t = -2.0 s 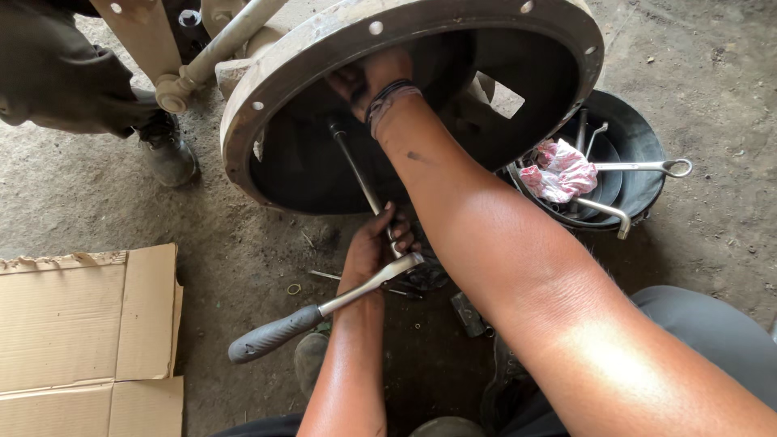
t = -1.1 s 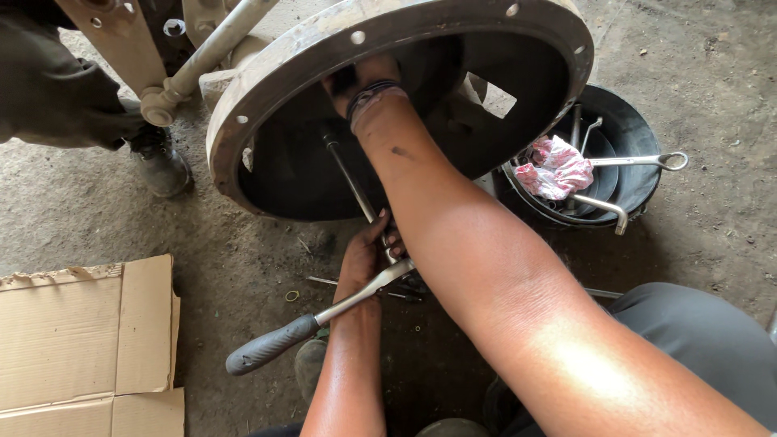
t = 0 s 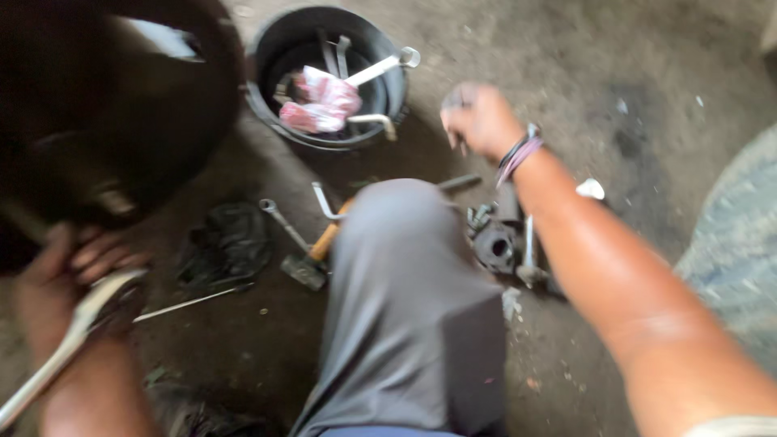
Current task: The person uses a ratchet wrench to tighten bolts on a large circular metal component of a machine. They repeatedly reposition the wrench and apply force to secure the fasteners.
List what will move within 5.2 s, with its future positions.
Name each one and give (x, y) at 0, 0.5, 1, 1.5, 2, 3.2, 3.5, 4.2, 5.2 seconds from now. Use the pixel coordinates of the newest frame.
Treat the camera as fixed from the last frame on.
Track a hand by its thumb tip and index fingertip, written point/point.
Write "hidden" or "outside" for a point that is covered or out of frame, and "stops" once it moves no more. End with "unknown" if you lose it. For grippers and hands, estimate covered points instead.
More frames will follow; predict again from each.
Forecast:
ratchet wrench with grey grip and extension bar: (61, 356) (102, 316) (80, 337) outside outside (38, 331) outside outside (154, 207)
left hand: (64, 234)/(76, 255) (91, 267)/(99, 279) (137, 221)/(135, 230) outside/(43, 262) outside/(33, 249) (103, 356)/(89, 352) (252, 279)/(244, 271) (2, 392)/outside (156, 149)/(208, 141)
right hand: (449, 116)/(450, 120) (478, 217)/(473, 216) (465, 132)/(464, 135) (32, 403)/(86, 320) (8, 306)/(13, 304) outside outside outside/(3, 234) (153, 28)/(179, 27)

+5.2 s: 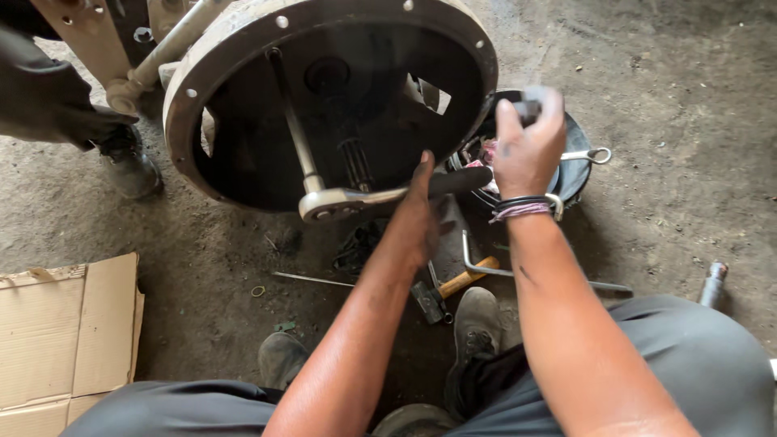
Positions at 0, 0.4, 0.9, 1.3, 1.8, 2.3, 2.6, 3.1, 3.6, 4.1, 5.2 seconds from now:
ratchet wrench with grey grip and extension bar: (388, 195) (395, 193) (396, 189) (293, 94) (362, 171) (401, 204) (253, 94) (387, 183) (394, 194) (240, 236) (290, 209)
left hand: (425, 159)/(443, 166) (375, 209)/(376, 206) (333, 167)/(326, 161) (306, 173)/(328, 163) (299, 166)/(317, 167) (324, 173)/(317, 169) (309, 177)/(330, 176) (286, 163)/(307, 160) (316, 177)/(310, 168) (280, 201)/(319, 176) (294, 185)/(330, 168)
right hand: (505, 92)/(515, 96) (495, 151)/(471, 155) (502, 118)/(487, 130) (184, 102)/(214, 61) (464, 55)/(420, 84) (485, 153)/(473, 161) (152, 142)/(172, 115) (487, 97)/(480, 112) (490, 123)/(486, 135) (74, 257)/(80, 250) (98, 175)/(98, 150)

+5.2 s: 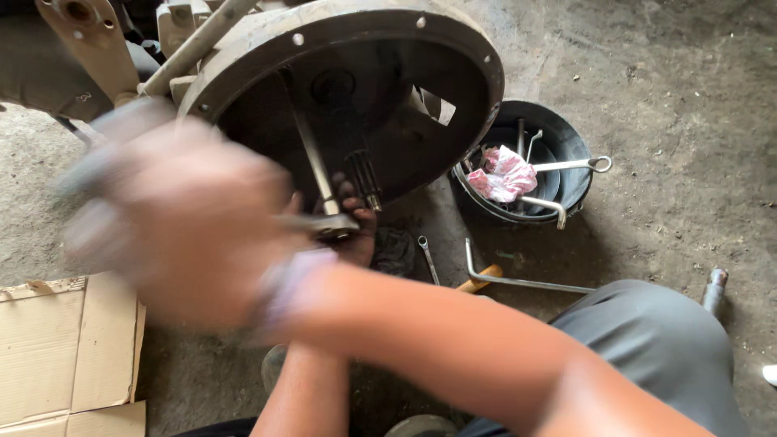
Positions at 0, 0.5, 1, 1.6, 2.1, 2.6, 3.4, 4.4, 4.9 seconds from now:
ratchet wrench with grey grip and extension bar: (297, 223) (354, 201) (402, 212) (259, 242) (372, 192) (401, 210) (329, 201) (245, 256) (368, 202)
left hand: (298, 198)/(333, 180) (286, 184)/(313, 180) (328, 184)/(307, 173) (312, 209)/(341, 192) (295, 186)/(320, 181) (335, 181)/(298, 171) (301, 187)/(333, 183) (301, 211)/(328, 192) (276, 176)/(306, 175)
right hand: (110, 196)/(109, 170) (410, 123)/(391, 124) (482, 162)/(468, 170) (99, 249)/(101, 247) (449, 82)/(416, 94) (491, 150)/(479, 162) (310, 168)/(300, 148) (104, 315)/(77, 271) (414, 148)/(386, 155)

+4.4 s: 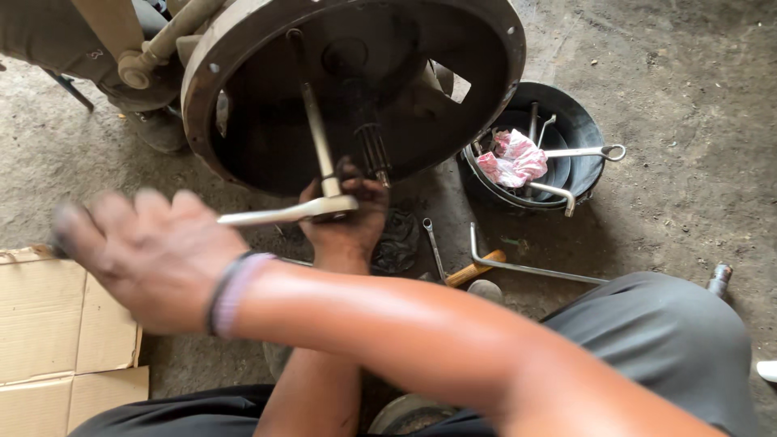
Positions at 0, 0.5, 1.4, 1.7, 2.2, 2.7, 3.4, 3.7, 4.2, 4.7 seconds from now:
ratchet wrench with grey grip and extension bar: (259, 217) (386, 167) (375, 164) (305, 228) (415, 175) (401, 171) (405, 172) (390, 207) (303, 231) (419, 175)
left hand: (314, 178)/(343, 160) (294, 136)/(323, 138) (332, 168)/(361, 151) (338, 188)/(384, 171) (326, 127)/(351, 139) (342, 161)/(358, 159) (302, 145)/(336, 150) (345, 154)/(335, 147) (313, 189)/(347, 173) (313, 137)/(344, 143)
right hand: (120, 262)/(93, 216) (440, 110)/(408, 119) (349, 109)/(338, 98) (216, 255)/(222, 256) (475, 144)/(444, 145) (420, 130)/(423, 126) (465, 120)/(439, 125) (425, 179)/(399, 191) (216, 267)/(219, 263) (464, 136)/(434, 139)

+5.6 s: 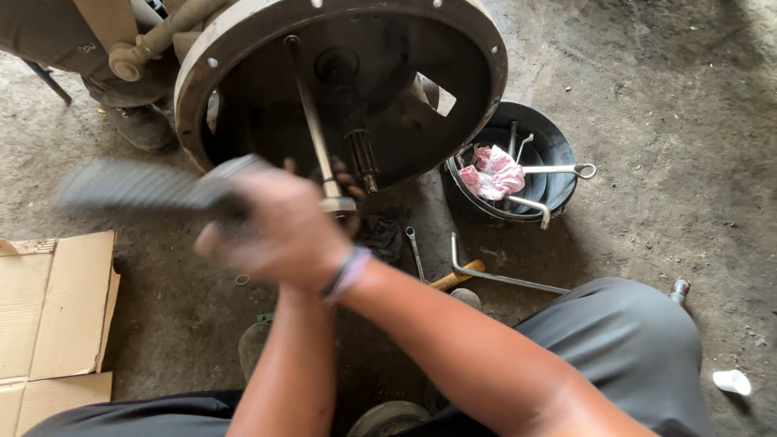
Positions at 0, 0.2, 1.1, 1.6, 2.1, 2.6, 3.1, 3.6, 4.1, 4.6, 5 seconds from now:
ratchet wrench with grey grip and extension bar: (285, 200) (385, 185) (305, 216) (294, 226) (305, 285) (320, 277) (325, 268) (323, 265) stops
left hand: (301, 172)/(334, 168) (294, 149)/(330, 156) (311, 184)/(342, 167) (295, 173)/(332, 152) (335, 209)/(349, 207) (346, 225)/(358, 223) (344, 221)/(362, 222) stops
right hand: (213, 237)/(223, 199) (396, 148)/(386, 154) (254, 287)/(257, 265) (227, 291)/(239, 278) (253, 210)/(255, 215) (315, 59)/(296, 65) (300, 50)/(292, 56) (305, 46)/(294, 52) stops

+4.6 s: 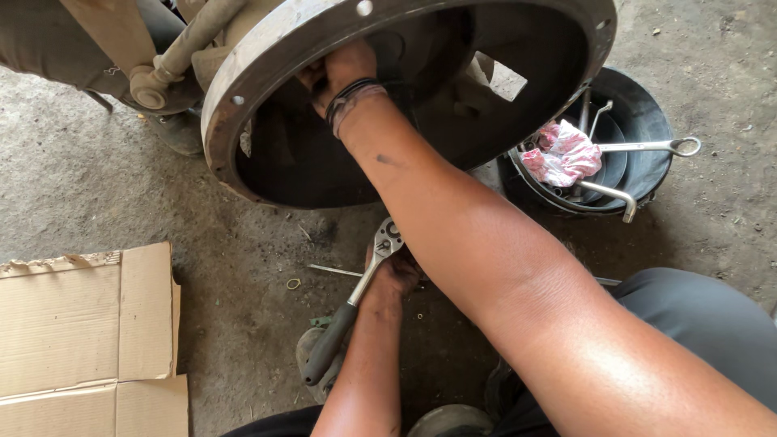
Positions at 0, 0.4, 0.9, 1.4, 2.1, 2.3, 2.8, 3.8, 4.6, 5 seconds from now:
ratchet wrench with grey grip and extension bar: (363, 284) (362, 283) (362, 283) (364, 286) (363, 286) (365, 286) (363, 282) (277, 287) (293, 293) (327, 249)
dark steel bolt: hidden hidden hidden hidden hidden hidden (337, 92) (662, 348) hidden hidden
left hand: (388, 228)/(401, 229) (387, 228)/(403, 229) (387, 229)/(401, 231) (390, 230)/(401, 235) (391, 227)/(401, 234) (392, 227)/(403, 233) (394, 226)/(407, 231) (331, 240)/(343, 248) (377, 254)/(383, 259) (368, 247)/(375, 245)
right hand: (324, 22)/(316, 37) (329, 29)/(318, 38) (330, 24)/(318, 33) (338, 19)/(327, 23) (345, 25)/(322, 14) (352, 24)/(323, 9) (348, 60)/(331, 70) (668, 319)/(665, 324) (655, 308)/(650, 305) (566, 296)/(553, 199)

